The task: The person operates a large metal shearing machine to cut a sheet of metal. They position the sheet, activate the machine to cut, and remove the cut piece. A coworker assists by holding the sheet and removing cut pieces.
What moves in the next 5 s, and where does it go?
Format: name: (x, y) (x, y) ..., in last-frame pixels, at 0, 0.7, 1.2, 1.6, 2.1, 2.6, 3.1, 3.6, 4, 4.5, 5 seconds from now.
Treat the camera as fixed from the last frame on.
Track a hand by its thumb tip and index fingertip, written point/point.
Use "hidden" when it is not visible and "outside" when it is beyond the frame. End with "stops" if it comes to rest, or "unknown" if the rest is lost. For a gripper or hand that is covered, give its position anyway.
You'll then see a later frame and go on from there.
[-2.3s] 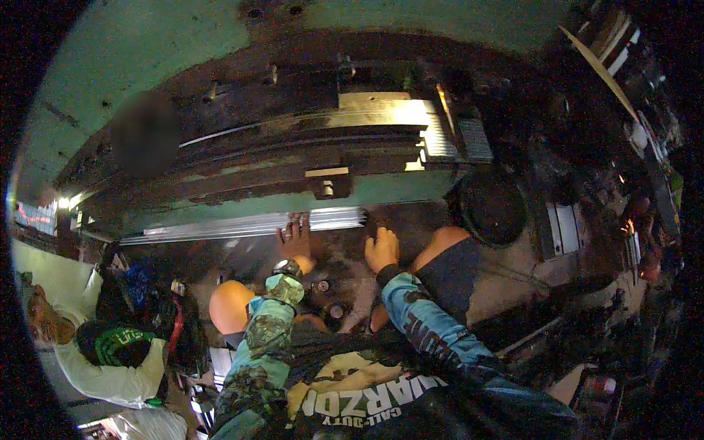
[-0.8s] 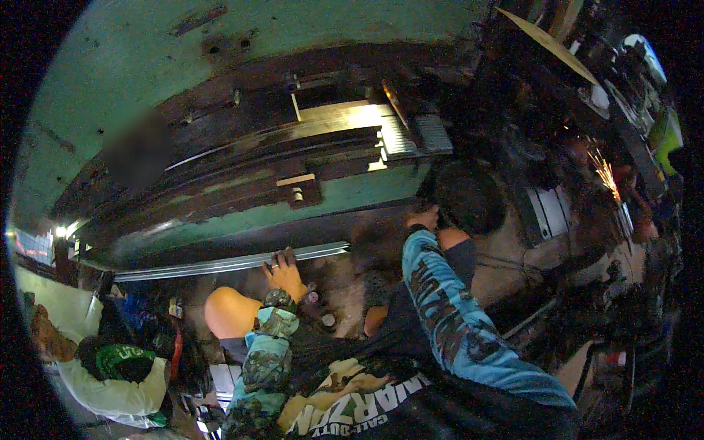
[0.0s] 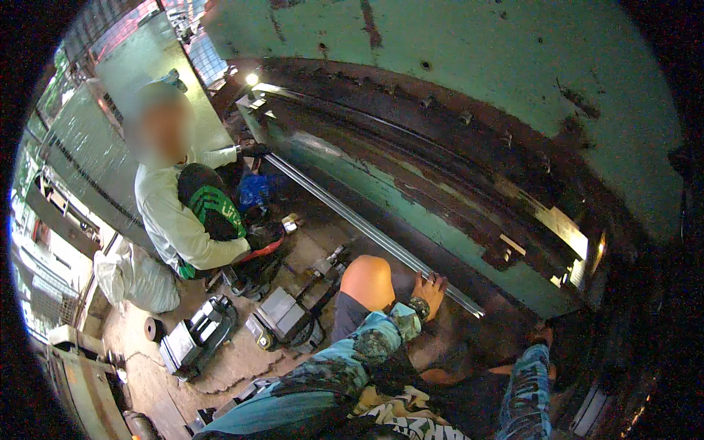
right hand: (529, 330)/(540, 327) (517, 329)/(525, 319) (519, 333)/(529, 324) (519, 330)/(528, 322) (519, 333)/(528, 323) (517, 335)/(525, 322) (518, 336)/(531, 326) stops

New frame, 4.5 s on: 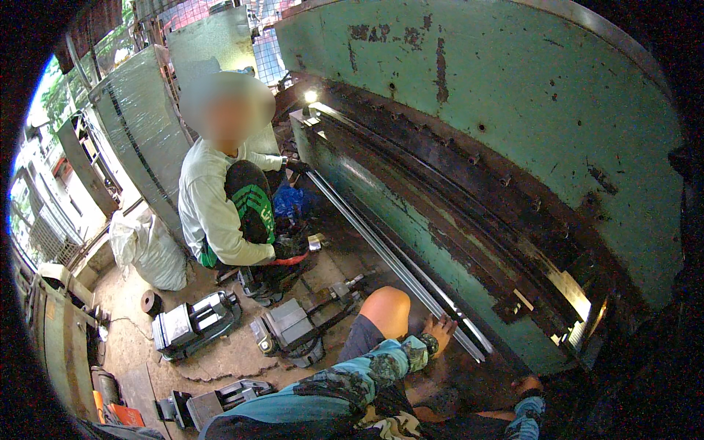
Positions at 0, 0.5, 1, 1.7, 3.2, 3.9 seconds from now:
right hand: (512, 384)/(522, 384) (515, 385)/(519, 384) (516, 381)/(520, 381) (521, 384)/(520, 381) (526, 370)/(535, 370) (531, 367)/(541, 368)

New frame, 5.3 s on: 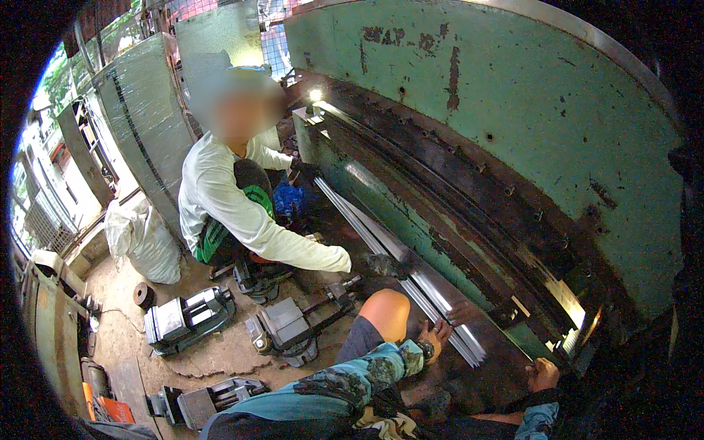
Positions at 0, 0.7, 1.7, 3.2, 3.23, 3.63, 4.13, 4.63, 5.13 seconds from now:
bundle of long metal strips: (393, 266) (393, 264) (405, 258) hidden hidden hidden hidden hidden hidden
large shiny metal sheet: (418, 282) (420, 282) (435, 264) (417, 249) (418, 248) (417, 252) (446, 264) (443, 260) (443, 256)
left hand: (427, 327)/(442, 320) (447, 328)/(453, 312) (436, 336)/(441, 315) (418, 323)/(425, 331) (417, 323)/(424, 331) (418, 321)/(423, 321) (401, 309)/(405, 297) (401, 302)/(414, 295) (444, 341)/(440, 321)
right hand: (525, 367)/(537, 370) (525, 368)/(535, 369) (548, 353)/(556, 356) (576, 307)/(581, 297) (575, 307)/(581, 296) (571, 310)/(574, 298) (556, 312)/(554, 304) (540, 302)/(537, 300) (519, 301)/(534, 291)

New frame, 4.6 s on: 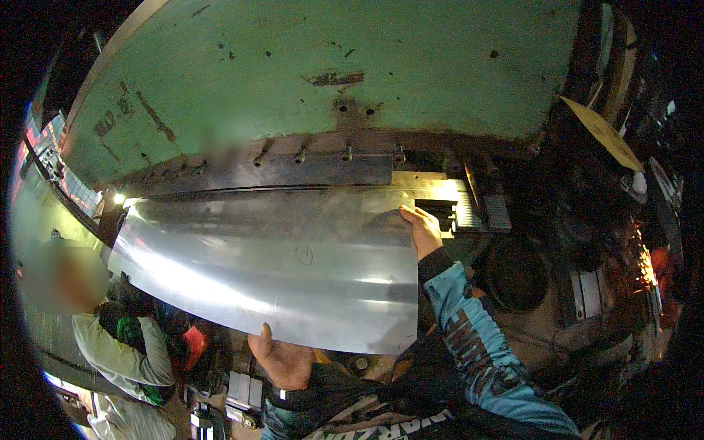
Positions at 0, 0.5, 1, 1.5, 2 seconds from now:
left hand: (260, 328)/(274, 308) (327, 325)/(316, 308) (322, 323)/(311, 308) (315, 319)/(310, 307) (339, 322)/(334, 304)
right hand: (401, 208)/(398, 209) (370, 232)/(380, 209) (360, 219)/(380, 194) (389, 210)/(389, 214) (386, 209)/(385, 204)

